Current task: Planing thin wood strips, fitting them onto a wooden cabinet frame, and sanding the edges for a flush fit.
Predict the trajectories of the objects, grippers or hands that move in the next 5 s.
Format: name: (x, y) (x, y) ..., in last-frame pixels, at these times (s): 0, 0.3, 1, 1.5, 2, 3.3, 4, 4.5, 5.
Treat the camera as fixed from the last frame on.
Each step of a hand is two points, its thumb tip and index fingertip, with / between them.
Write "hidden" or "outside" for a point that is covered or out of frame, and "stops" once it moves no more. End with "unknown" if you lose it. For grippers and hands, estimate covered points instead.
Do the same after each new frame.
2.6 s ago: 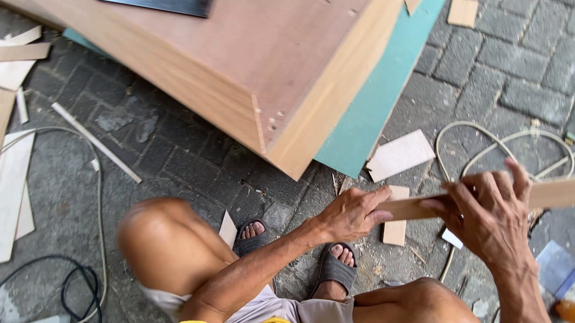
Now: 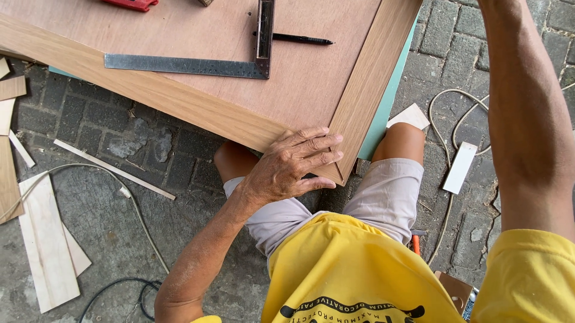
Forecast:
short mitred wood veneer strip: (382, 63) (380, 64) (381, 59) (386, 46) (387, 48) (388, 56) (393, 55) (403, 50) (407, 40)
left hand: (337, 185)/(340, 157) (334, 183)/(336, 159) (352, 194)/(335, 171) (354, 176)/(349, 166) (355, 179)/(353, 168) (362, 171)/(359, 156) (354, 180)/(349, 164) stops

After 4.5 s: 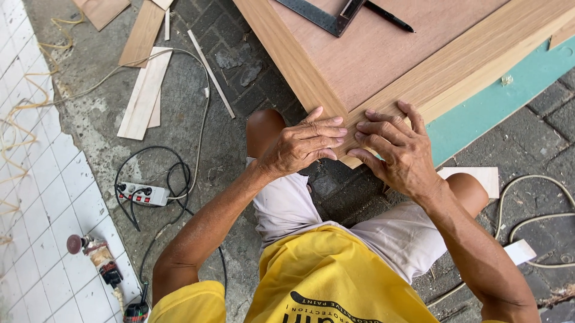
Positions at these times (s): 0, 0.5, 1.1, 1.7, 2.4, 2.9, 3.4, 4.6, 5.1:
short mitred wood veneer strip: (454, 65) (466, 59) (475, 54) (468, 62) (449, 76) (447, 72) (453, 67) (438, 107) (455, 72)
left hand: (340, 155)/(344, 144) (342, 158)/(345, 144) (334, 155)/(336, 137) (319, 127)/(330, 106) (318, 131)/(334, 118) (320, 136)/(338, 132) (319, 135)/(338, 122) outside outside
right hand: (346, 150)/(356, 140) (347, 155)/(353, 139) (345, 151)/(354, 133) (344, 152)/(352, 126) (345, 157)/(345, 141) (346, 151)/(373, 138) (352, 135)/(362, 123) (355, 150)/(354, 146) (331, 154)/(342, 139)

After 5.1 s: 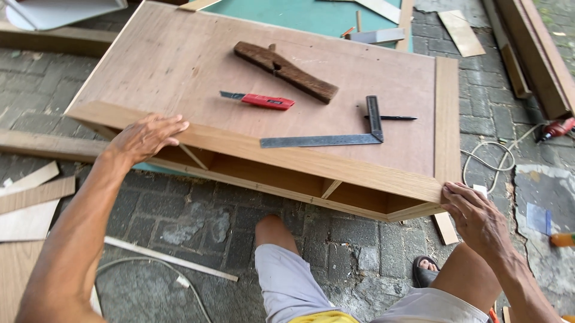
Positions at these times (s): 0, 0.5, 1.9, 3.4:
short mitred wood veneer strip: (447, 121) (448, 123) (431, 127) (431, 127)
long thin wood veneer strip: (406, 20) (406, 20) (406, 20) (427, 35)
left hand: (174, 143)/(190, 121) (155, 130)/(186, 126) (434, 148)/(426, 143) (430, 128)/(423, 139)
right hand: (447, 206)/(444, 192) (450, 207)/(447, 190) (491, 152)/(490, 137) (404, 85)/(414, 88)

